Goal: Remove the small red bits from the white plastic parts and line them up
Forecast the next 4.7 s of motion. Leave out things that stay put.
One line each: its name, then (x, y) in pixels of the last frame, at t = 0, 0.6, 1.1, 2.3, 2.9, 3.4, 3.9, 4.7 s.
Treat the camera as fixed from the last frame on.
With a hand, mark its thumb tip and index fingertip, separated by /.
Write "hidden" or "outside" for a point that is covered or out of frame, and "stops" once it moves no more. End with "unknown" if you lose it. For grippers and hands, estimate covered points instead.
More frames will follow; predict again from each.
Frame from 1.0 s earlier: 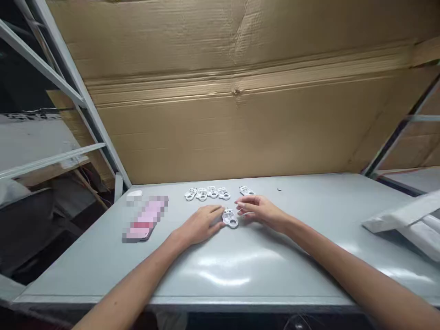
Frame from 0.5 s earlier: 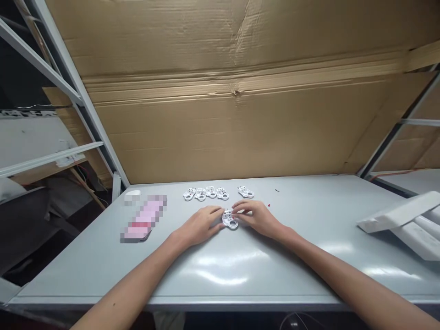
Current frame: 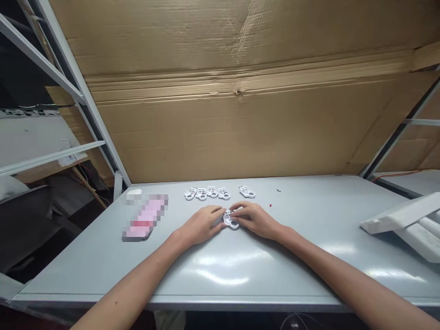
white plastic ring part: (231, 219) (231, 219) (237, 198) (235, 192) stops
white plastic ring part: (247, 192) (247, 192) (247, 192) (244, 191) (244, 208) (233, 216) stops
small red bit: (270, 205) (270, 205) hidden hidden hidden (269, 205) (269, 199) (257, 201)
left hand: (227, 224)/(230, 217) (226, 224)/(229, 214) (222, 213)/(222, 206) (222, 219)/(220, 213) (222, 213)/(221, 214) (230, 224)/(233, 210) (229, 224)/(232, 213) (228, 223)/(232, 214)
right hand: (234, 218)/(227, 222) (234, 229)/(226, 220) (241, 204)/(235, 198) (246, 203)/(240, 195) (246, 214)/(239, 204) (271, 203)/(276, 205) (274, 200)/(272, 203) (256, 199)/(257, 204)

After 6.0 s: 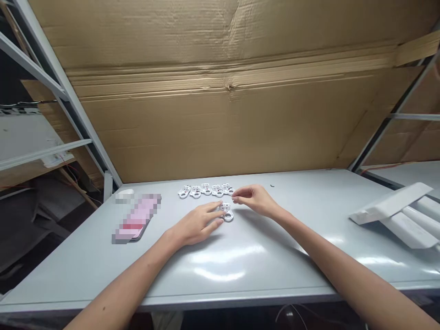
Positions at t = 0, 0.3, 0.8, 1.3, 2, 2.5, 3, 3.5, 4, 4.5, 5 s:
white plastic ring part: (226, 213) (227, 213) (227, 212) (226, 211) (225, 212) (225, 212) (243, 206) (245, 189) (240, 185) (235, 186) (235, 187)
left hand: (221, 221)/(230, 215) (223, 224)/(233, 217) (222, 221)/(231, 217) (220, 221)/(228, 218) (218, 218)/(223, 213) (215, 216)/(217, 214) (204, 207)/(200, 197) (202, 204)/(196, 193) (201, 202)/(200, 192) (209, 207)/(209, 195) (211, 207)/(211, 196)
right hand: (233, 199)/(231, 201) (233, 202)/(229, 205) (229, 208)/(228, 213) (231, 207)/(226, 209) (232, 213)/(226, 213) (225, 222)/(217, 213) (245, 210)/(239, 206) (247, 191)/(238, 186) (232, 201)/(232, 192) (231, 203)/(228, 192) (225, 208)/(222, 194)

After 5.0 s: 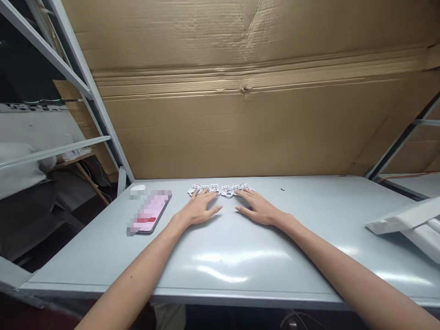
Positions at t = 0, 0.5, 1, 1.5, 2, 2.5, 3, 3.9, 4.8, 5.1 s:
white plastic ring part: (205, 189) (204, 189) (205, 188) (207, 189) (209, 191) (212, 194) (212, 193) stops
white plastic ring part: (215, 189) (215, 190) (217, 191) (219, 193) (222, 194) stops
white plastic ring part: (227, 192) (228, 191) (227, 191) (229, 193) (233, 195) (234, 196) (235, 195) (235, 194) stops
white plastic ring part: (236, 189) (237, 188) (237, 188) (239, 189) (243, 192) (244, 193) (244, 192) stops
white plastic ring part: (246, 188) (246, 187) (246, 187) (248, 188) (253, 190) (254, 190) stops
left hand: (222, 207)/(221, 195) (219, 206)/(216, 193) (220, 206)/(217, 194) (222, 207)/(220, 196) (227, 210)/(225, 198) (215, 200)/(209, 191) (212, 199)/(208, 193) (225, 212)/(222, 197) (206, 200)/(205, 187) (201, 196)/(203, 187)
right hand: (236, 208)/(232, 194) (235, 209)/(233, 194) (234, 210)/(232, 194) (236, 211)/(233, 197) (242, 213)/(237, 202) (241, 214)/(237, 202) (241, 211)/(236, 197) (235, 213)/(233, 197) (230, 232)/(225, 222) (230, 231)/(224, 220)

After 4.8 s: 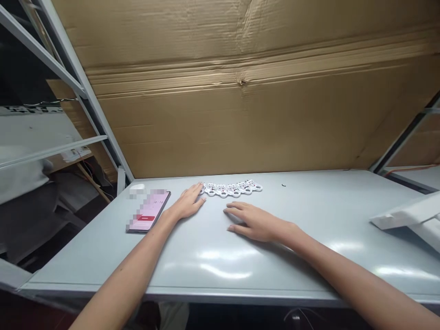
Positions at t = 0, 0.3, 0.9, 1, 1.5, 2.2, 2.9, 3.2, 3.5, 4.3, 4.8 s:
white plastic ring part: (201, 189) (197, 191) (215, 199) (222, 206) (227, 209) (229, 212) (231, 211) (222, 207) (221, 207) (223, 208) (225, 209)
small red bit: hidden hidden hidden hidden hidden (238, 187) (236, 223) (236, 223) (233, 222) (236, 193) (258, 179)
left hand: (205, 198)/(203, 184) (199, 194)/(202, 185) (221, 209)/(219, 188) (227, 215)/(226, 193) (228, 218)/(229, 206) (228, 217)/(229, 210) (229, 217)/(229, 210) (221, 213)/(220, 207) (220, 213)/(218, 208) (222, 213)/(222, 206) (230, 220)/(231, 201)
right hand: (228, 230)/(224, 219) (228, 229)/(223, 218) (235, 211)/(230, 208) (238, 206)/(232, 206) (231, 208)/(225, 211) (242, 184)/(239, 187) (244, 191)/(238, 189) (236, 217)/(238, 219) (233, 226)/(238, 228) (245, 186)/(241, 185) (260, 181)/(256, 176)

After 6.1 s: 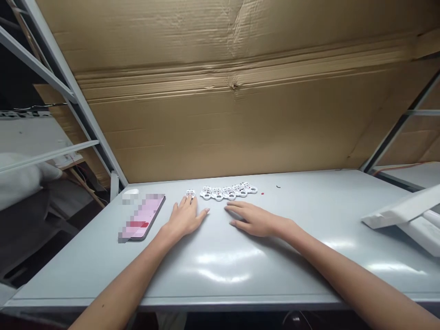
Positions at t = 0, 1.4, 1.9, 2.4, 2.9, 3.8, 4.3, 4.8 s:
white plastic ring part: (206, 192) (208, 207) (223, 220) (225, 219) (224, 219) (225, 220) (224, 220) (204, 202)
small red bit: hidden hidden hidden hidden (233, 194) (255, 183) (259, 189) (264, 197)
left hand: (208, 209)/(198, 201) (211, 213)/(206, 202) (225, 228)/(223, 217) (226, 227)/(225, 218) (227, 226)/(224, 219) (231, 229)/(232, 208) (227, 226)/(229, 198) (206, 208)/(211, 197)
right hand: (231, 223)/(222, 215) (231, 224)/(223, 214) (229, 218)/(224, 220) (229, 210)/(223, 215) (238, 196)/(234, 192) (255, 186)/(252, 189) (261, 191)/(260, 194) unknown

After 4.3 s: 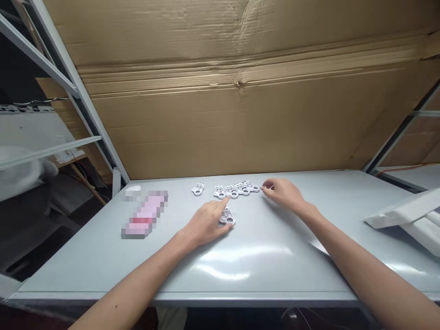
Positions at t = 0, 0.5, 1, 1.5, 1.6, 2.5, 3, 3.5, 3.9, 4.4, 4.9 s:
white plastic ring part: (228, 217) (208, 199) (208, 195) (209, 192) stops
white plastic ring part: (219, 192) (219, 192) (219, 192) (219, 192) (219, 192) (219, 194) (224, 209) (229, 212) stops
small red bit: (262, 188) (267, 195) (267, 195) (267, 195) (267, 195) (267, 195) (267, 195) (267, 195) (267, 195) (267, 195) hidden
small red bit: hidden hidden hidden hidden hidden hidden hidden hidden hidden (231, 201) (242, 188)
left hand: (230, 224)/(232, 196) (209, 205)/(213, 195) (215, 214)/(212, 201) (214, 206)/(209, 192) (212, 204)/(206, 191) (212, 205)/(210, 194) (222, 216)/(222, 201) (227, 218)/(231, 206) stops

